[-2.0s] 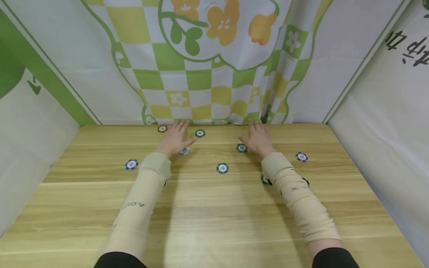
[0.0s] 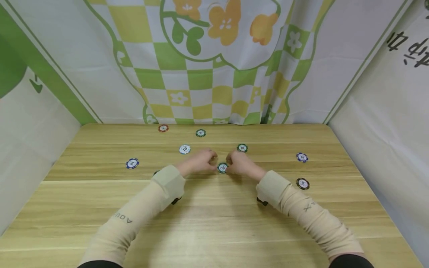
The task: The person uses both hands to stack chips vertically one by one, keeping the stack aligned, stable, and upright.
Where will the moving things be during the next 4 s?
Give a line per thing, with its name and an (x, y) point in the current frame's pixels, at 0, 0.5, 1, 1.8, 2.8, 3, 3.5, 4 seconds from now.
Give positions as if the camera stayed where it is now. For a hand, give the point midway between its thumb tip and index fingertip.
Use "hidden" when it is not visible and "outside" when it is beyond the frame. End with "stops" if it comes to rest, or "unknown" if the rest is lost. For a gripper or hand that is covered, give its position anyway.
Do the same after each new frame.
green poker chip: (223, 168) (223, 168) (222, 171) (221, 179) (219, 194) stops
left hand: (212, 162) (214, 166) (215, 170) (214, 180) (211, 193) stops
right hand: (220, 165) (219, 167) (218, 171) (217, 179) (216, 193) (218, 193) (228, 185) (246, 178)

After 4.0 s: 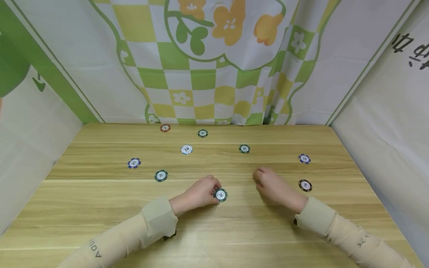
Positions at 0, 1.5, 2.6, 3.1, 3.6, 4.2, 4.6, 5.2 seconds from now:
green poker chip: hidden (268, 181) (265, 185) (260, 190) (248, 192) (233, 193) (228, 193) (222, 193)
right hand: (248, 179) (261, 178) (256, 185) (253, 184) (243, 185) (230, 187) (226, 188) (221, 188)

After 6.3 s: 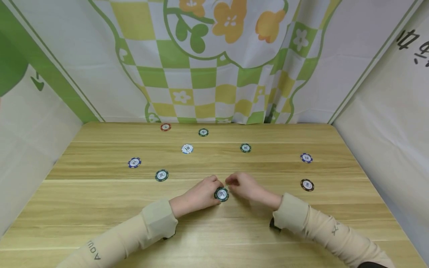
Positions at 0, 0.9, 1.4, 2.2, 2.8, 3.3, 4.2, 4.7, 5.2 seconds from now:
green poker chip: (245, 148) (244, 149) (243, 149) (246, 157) (248, 164) (249, 172) (238, 184) (231, 189) (226, 192)
right hand: (222, 183) (232, 154) (237, 148) (239, 155) (239, 164) (242, 166) (233, 178) (227, 183) (224, 187)

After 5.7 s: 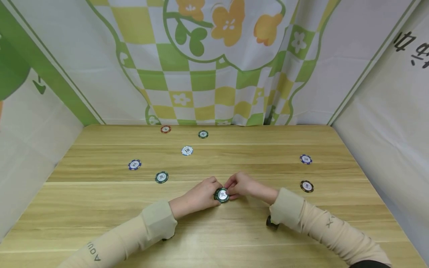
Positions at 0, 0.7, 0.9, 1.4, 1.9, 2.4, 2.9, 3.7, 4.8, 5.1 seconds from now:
black 100 poker chip: (307, 186) (307, 186) (307, 186) (307, 186) (307, 186) (307, 186) (307, 186) (306, 186) (300, 193) (294, 195)
right hand: (220, 190) (219, 191) (220, 191) (226, 192) (239, 192) (257, 183) (276, 180) (290, 182) (290, 187) (287, 189)

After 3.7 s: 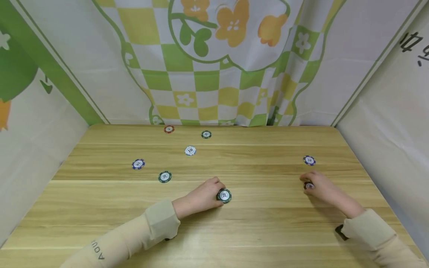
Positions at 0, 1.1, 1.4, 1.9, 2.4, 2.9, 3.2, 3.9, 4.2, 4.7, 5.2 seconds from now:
black 100 poker chip: (310, 187) (303, 194) (297, 196) (285, 193) (272, 191) (260, 190) (255, 190) (239, 189) (235, 190) (231, 192) (228, 194)
right hand: (294, 183) (294, 188) (290, 190) (278, 189) (267, 186) (256, 185) (250, 186) (237, 185) (233, 186) (229, 188) (226, 189)

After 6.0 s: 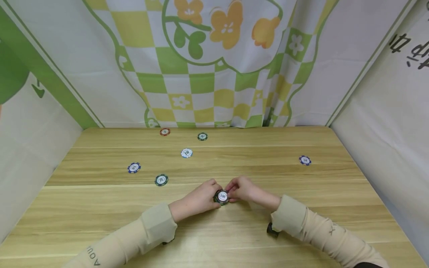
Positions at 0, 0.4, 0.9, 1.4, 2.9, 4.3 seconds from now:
right hand: (222, 192) (220, 192) (223, 190) (231, 184) (272, 163) (293, 159)

